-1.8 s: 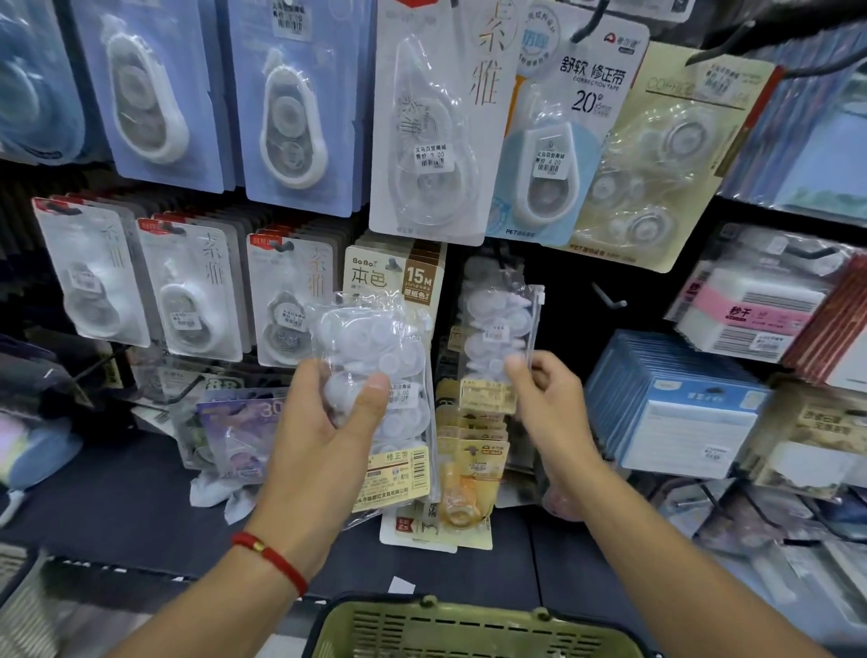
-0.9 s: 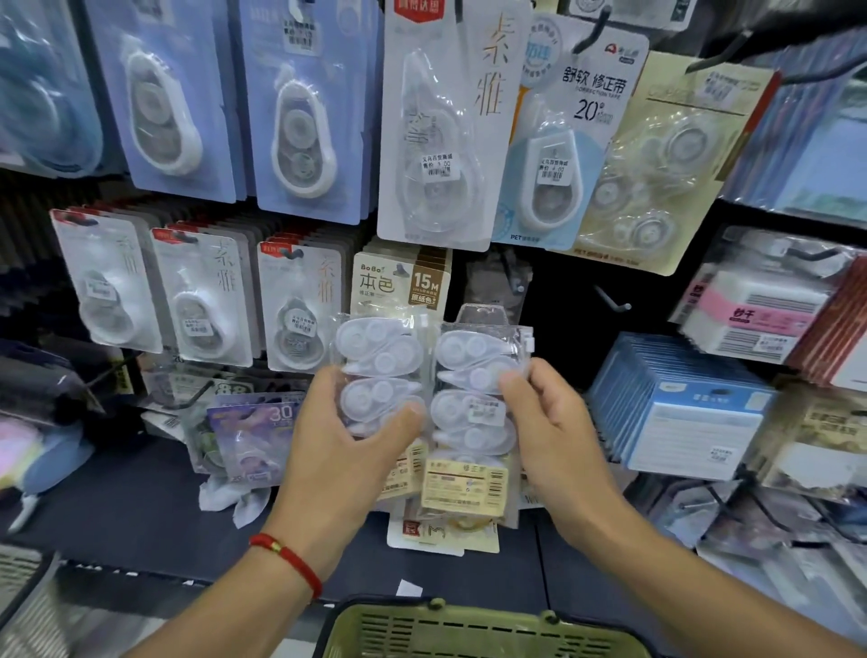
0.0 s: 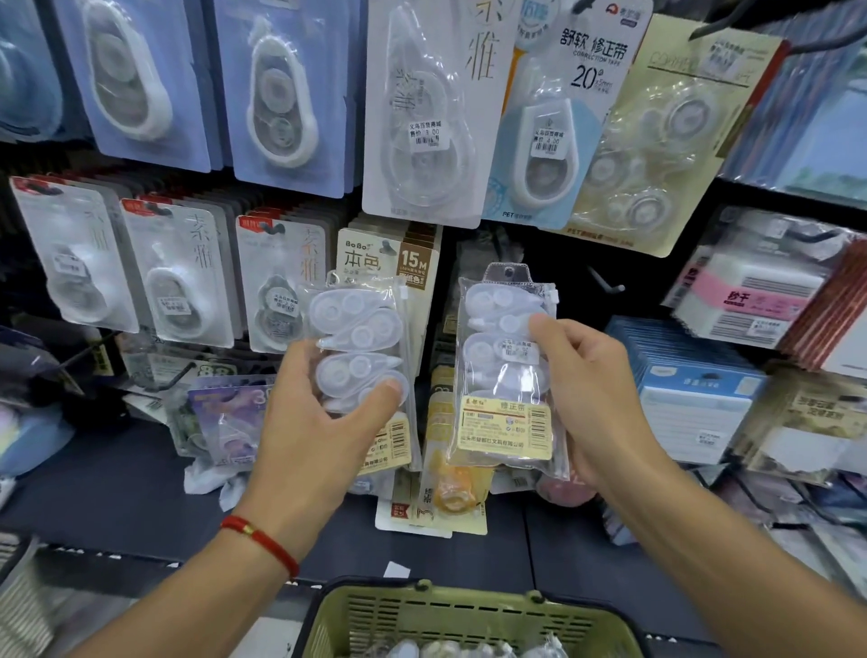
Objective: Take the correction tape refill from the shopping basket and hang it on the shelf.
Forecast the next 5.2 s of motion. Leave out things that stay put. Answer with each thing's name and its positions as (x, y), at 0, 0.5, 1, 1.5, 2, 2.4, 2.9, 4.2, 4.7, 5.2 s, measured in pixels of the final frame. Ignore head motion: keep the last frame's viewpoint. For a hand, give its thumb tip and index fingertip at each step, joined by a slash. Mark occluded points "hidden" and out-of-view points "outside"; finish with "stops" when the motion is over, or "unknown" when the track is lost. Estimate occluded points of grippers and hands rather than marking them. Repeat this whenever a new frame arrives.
clear correction tape refill pack with yellow label: (504, 369) (496, 366) (480, 298) (484, 259) (484, 259) (484, 259) hidden hidden hidden hidden
clear correction tape refill pack with yellow label: (362, 374) (363, 374) (387, 381) (469, 398) (506, 366) (492, 353) (483, 288) hidden hidden hidden
left hand: (400, 381)/(360, 339) (402, 379)/(361, 342) (375, 390)/(385, 362) (450, 409)/(431, 334) (464, 434)/(450, 354) (419, 406)/(416, 329) (377, 414)/(388, 336) outside/(460, 649) outside outside
right hand: (535, 307)/(523, 354) (519, 339)/(506, 357) (494, 300)/(495, 328) (494, 363)/(473, 375) (530, 320)/(526, 368) (508, 358)/(500, 357) (488, 313)/(492, 334) (530, 648)/outside outside outside

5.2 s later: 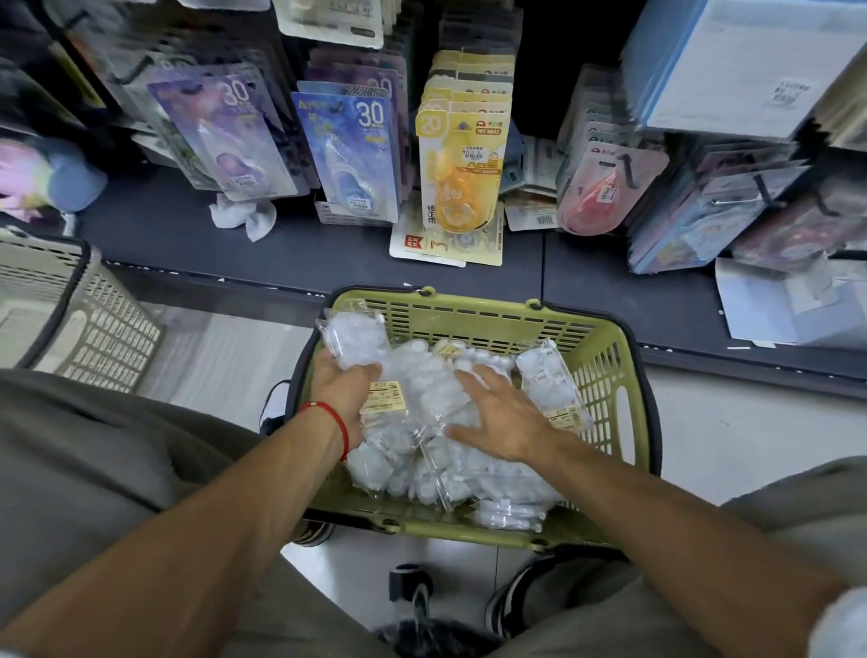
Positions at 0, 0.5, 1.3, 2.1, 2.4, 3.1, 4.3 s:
clear correction tape refill pack with yellow label: hidden (470, 334) (390, 364) hidden hidden hidden hidden
clear correction tape refill pack with yellow label: hidden hidden (477, 398) (412, 134) outside outside outside
clear correction tape refill pack with yellow label: hidden hidden hidden (481, 167) outside outside outside
left hand: (383, 371)/(364, 347) (368, 360)/(344, 337) (404, 374)/(374, 349) (470, 170)/(424, 119) outside outside outside
right hand: (445, 427)/(458, 367) (503, 323)/(494, 331) (497, 383)/(499, 381) (515, 137)/(492, 134) outside outside outside

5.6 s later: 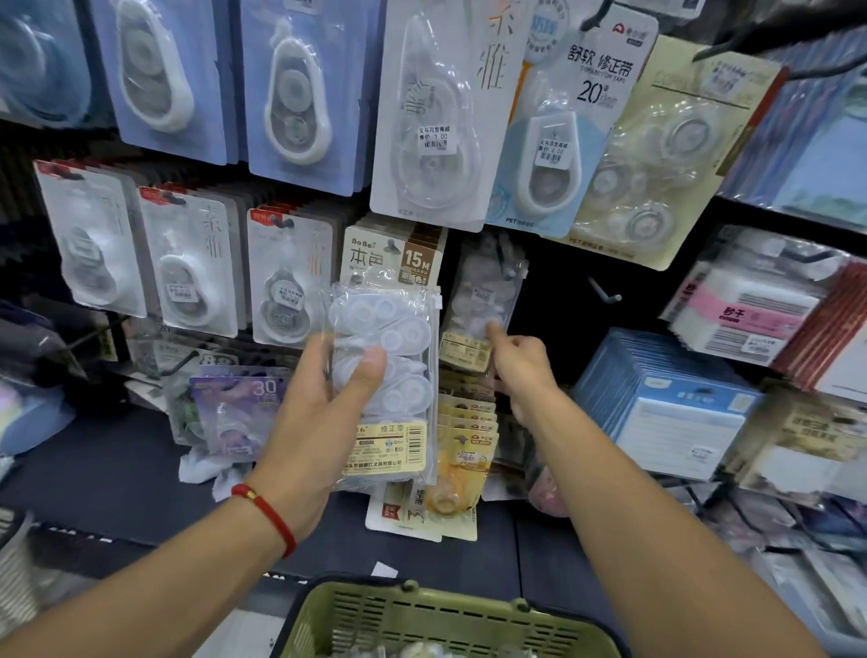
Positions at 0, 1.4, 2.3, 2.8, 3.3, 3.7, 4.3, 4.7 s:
clear correction tape refill pack with yellow label: hidden hidden (418, 414) (495, 361) (495, 366) (488, 352) (476, 329) (476, 329)
clear correction tape refill pack with yellow label: (385, 380) (494, 366) (484, 253) (484, 253) (484, 253) hidden hidden hidden
clear correction tape refill pack with yellow label: (481, 307) (488, 259) hidden hidden hidden hidden hidden hidden
left hand: (382, 345)/(372, 316) (416, 377)/(382, 328) (420, 430)/(429, 358) (455, 447)/(459, 399) (449, 420)/(458, 379) (401, 390)/(420, 333) (369, 462)/(392, 398) outside
right hand: (491, 317)/(480, 353) (513, 359)/(506, 365) (473, 356)/(458, 365) (558, 296)/(536, 324) (546, 289)/(528, 324) (500, 357)/(501, 354) (511, 397)/(506, 404) outside

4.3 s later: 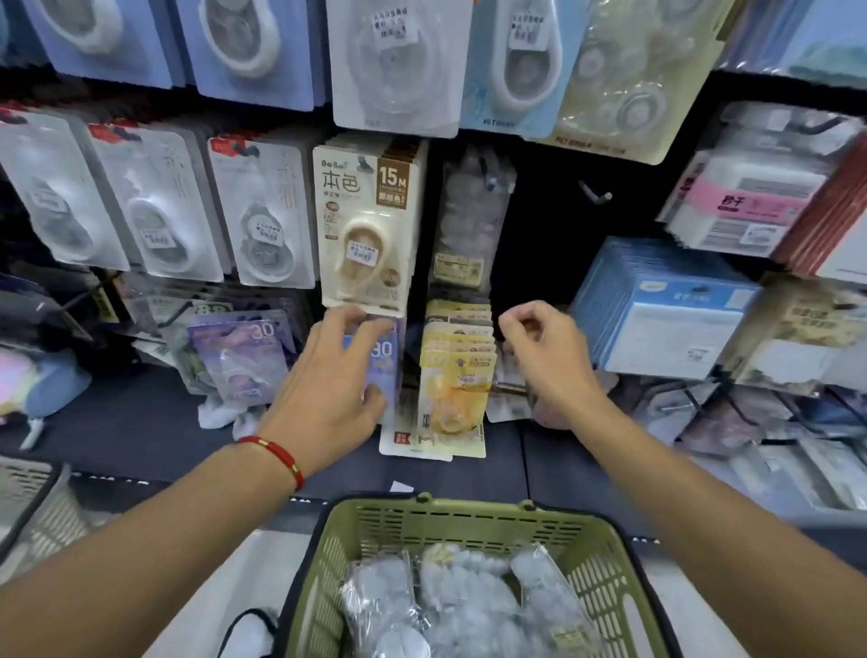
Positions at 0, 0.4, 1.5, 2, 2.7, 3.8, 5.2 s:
clear correction tape refill pack with yellow label: hidden hidden (402, 600) (405, 608) hidden (418, 642) hidden
left hand: (369, 389)/(385, 327) (413, 601)/(435, 578) (407, 567)/(392, 558) (404, 573)/(387, 576) (463, 565)/(450, 553) (431, 590)/(401, 559) (530, 527)/(499, 489)
right hand: (505, 317)/(500, 325) (551, 577)/(559, 565) outside/(479, 636) outside/(487, 637) (462, 580)/(467, 570) (569, 588)/(558, 596) (553, 448)/(552, 446)

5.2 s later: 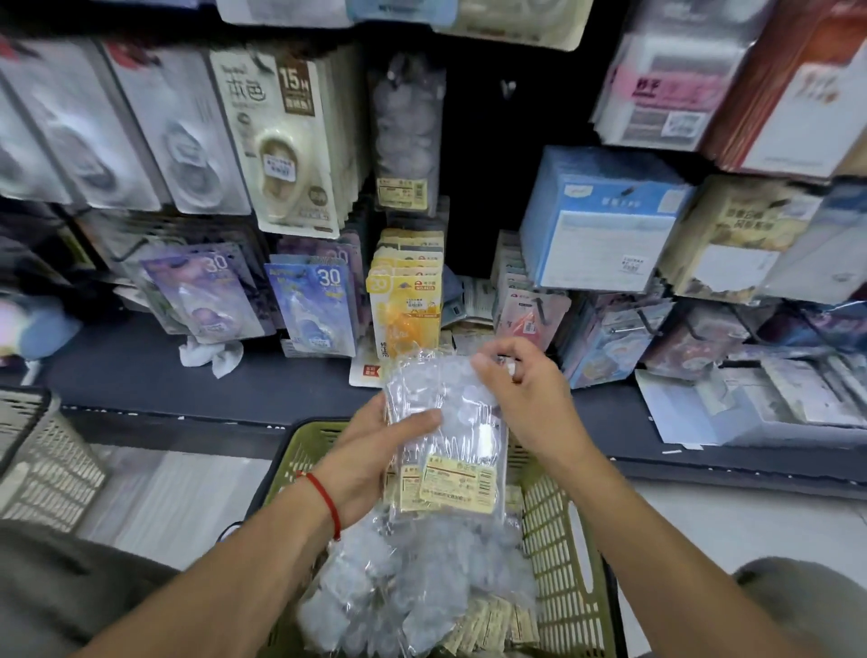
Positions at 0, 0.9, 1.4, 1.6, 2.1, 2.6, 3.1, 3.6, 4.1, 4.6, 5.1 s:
clear correction tape refill pack with yellow label: (461, 431) (388, 181) (386, 182) (376, 152) (399, 128) (358, 48) (358, 48) (358, 48) hidden hidden hidden
clear correction tape refill pack with yellow label: hidden (8, 56) outside outside (49, 95) (36, 84) (212, 63) (226, 89) (355, 116) (344, 94) outside
clear correction tape refill pack with yellow label: hidden hidden hidden hidden hidden hidden (224, 217) (229, 221) (240, 222) (234, 224) (236, 230)
left hand: (447, 420)/(433, 396) (290, 222)/(253, 177) (261, 209)/(233, 170) (281, 211)/(240, 175) (291, 223)/(258, 186) (286, 220)/(275, 194) (259, 206)/(245, 176) (261, 209)/(243, 180) (277, 212)/(259, 187) (272, 208)/(256, 186) (281, 217)/(265, 186)
right hand: (477, 353)/(479, 352) (428, 81)/(415, 104) (423, 88)/(419, 122) (412, 145)/(419, 147) (431, 138)/(453, 162) (310, 226)/(325, 220) (397, 151)/(403, 154) (400, 157)/(402, 162) (419, 149)/(430, 161) (417, 207)/(407, 128) (350, 173)/(351, 186)

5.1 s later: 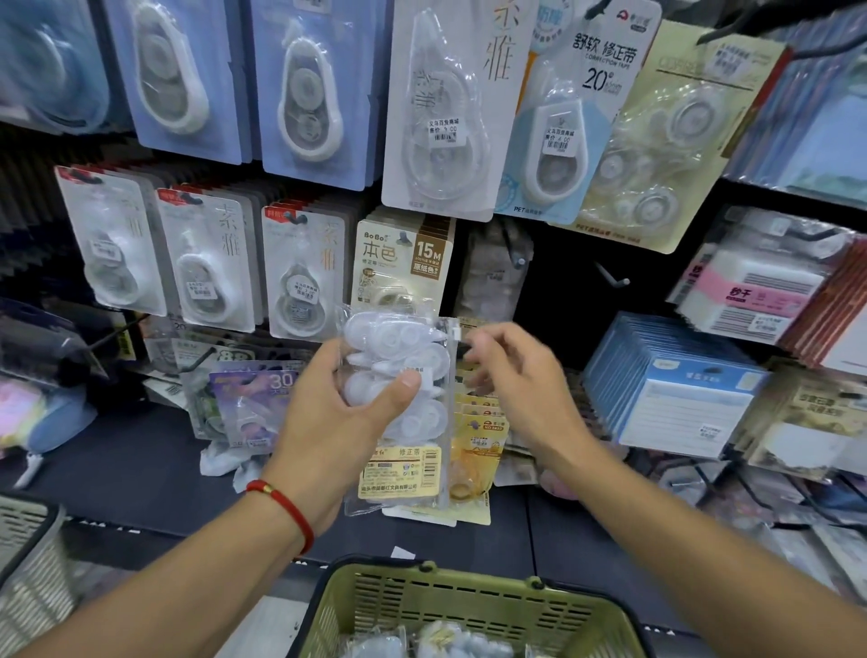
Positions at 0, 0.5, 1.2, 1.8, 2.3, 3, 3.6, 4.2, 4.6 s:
clear correction tape refill pack with yellow label: (400, 407) (519, 352) (504, 337) (493, 287) (493, 287) hidden hidden hidden hidden
clear correction tape refill pack with yellow label: hidden (380, 392) (375, 388) (419, 402) (505, 351) (494, 311) (488, 279) (487, 297) (487, 297)
left hand: (419, 382)/(393, 342) (390, 371)/(383, 346) (384, 365)/(382, 339) (421, 363)/(424, 346) (462, 415)/(466, 360) (400, 386)/(415, 317) (402, 408)/(421, 331) outside outside
right hand: (471, 336)/(462, 343) (542, 314)/(530, 334) (519, 342)/(516, 345) (458, 360)/(440, 382) (543, 312)/(526, 347) (510, 322)/(510, 329) (495, 351)/(481, 293) outside outside

